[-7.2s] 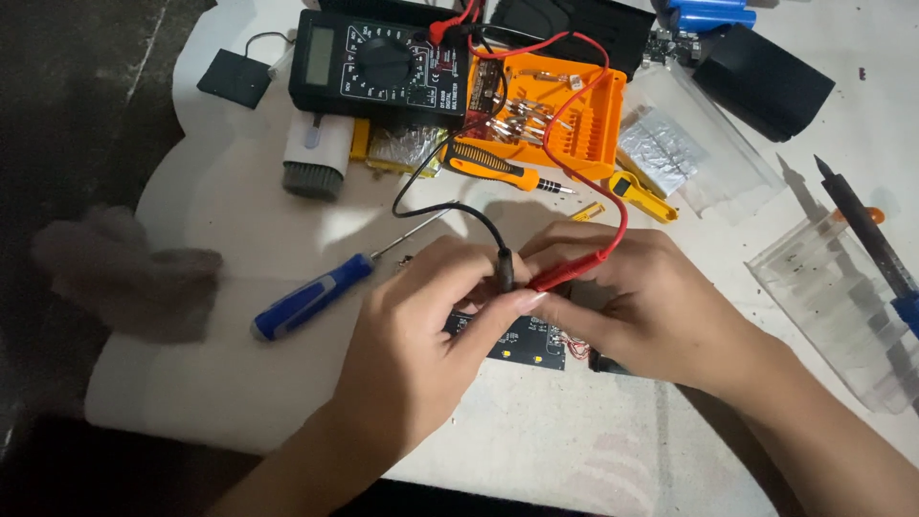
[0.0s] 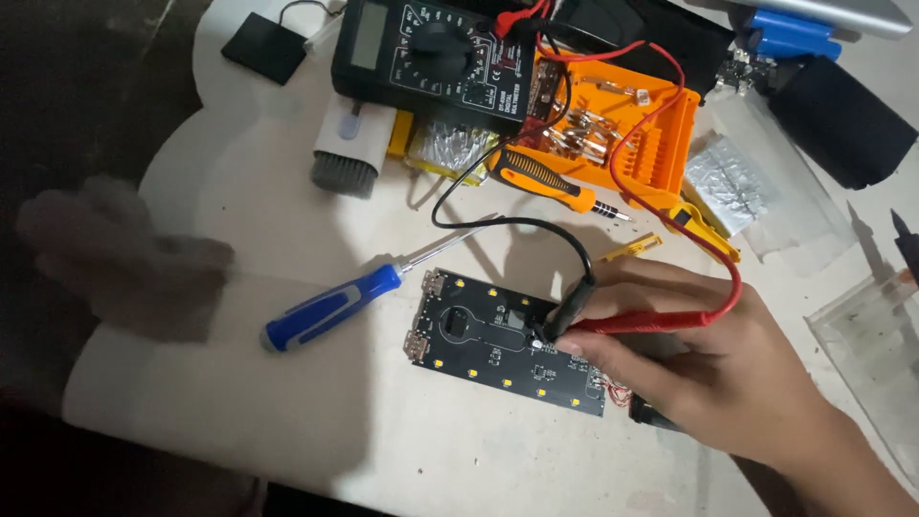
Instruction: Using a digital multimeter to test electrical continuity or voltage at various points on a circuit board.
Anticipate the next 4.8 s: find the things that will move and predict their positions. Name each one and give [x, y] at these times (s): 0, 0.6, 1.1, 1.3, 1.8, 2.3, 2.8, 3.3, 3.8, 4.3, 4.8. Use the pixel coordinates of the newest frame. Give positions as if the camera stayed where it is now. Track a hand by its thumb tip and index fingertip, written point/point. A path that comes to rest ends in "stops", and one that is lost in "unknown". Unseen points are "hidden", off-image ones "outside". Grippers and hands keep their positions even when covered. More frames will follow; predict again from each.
black multimeter probe: [569, 307] [569, 300] [570, 270] [566, 264] [515, 198] [511, 214] [517, 228] [504, 208] [505, 210] [434, 261] [430, 283]
red multimeter probe: [642, 322] [653, 325] [664, 318] [665, 315] [652, 311] [646, 317] [648, 324] [640, 329] [633, 321] [621, 338] [600, 353]
right hand: [570, 349]/[566, 332] [576, 341]/[575, 344] [570, 342]/[558, 309] [571, 335]/[565, 319] [616, 319]/[593, 282] [616, 335]/[610, 305] [605, 336]/[594, 317] [591, 345]/[581, 323] [589, 336]/[577, 307] [582, 345]/[567, 332] [547, 366]/[544, 353]

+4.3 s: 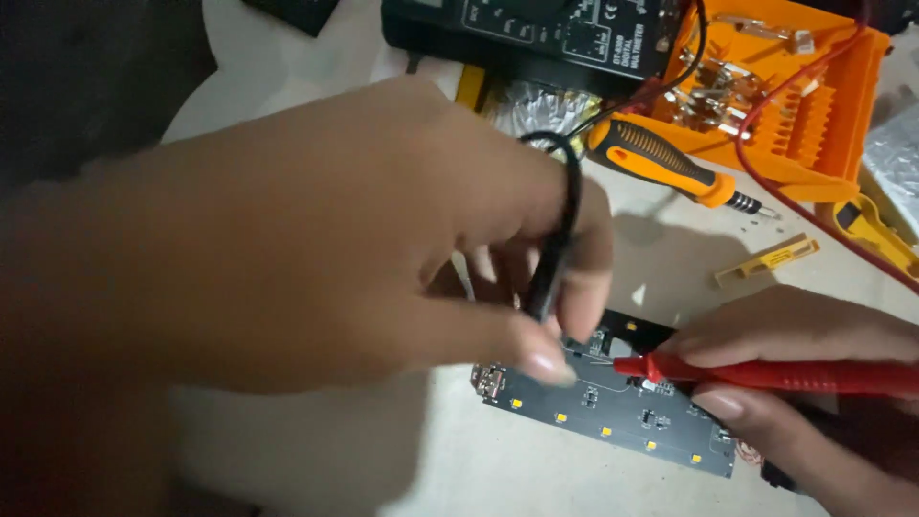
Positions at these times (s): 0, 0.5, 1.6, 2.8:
black multimeter probe: [544, 283] [536, 313] [602, 214] [686, 238]
red multimeter probe: [773, 375] [759, 405] [858, 385] outside
left hand: [538, 276]/[476, 262] [550, 288]/[501, 272] [644, 289]/[611, 277] [771, 330]/[774, 311]
right hand: [713, 379]/[684, 356] [675, 414]/[668, 393] [748, 402]/[738, 377] outside

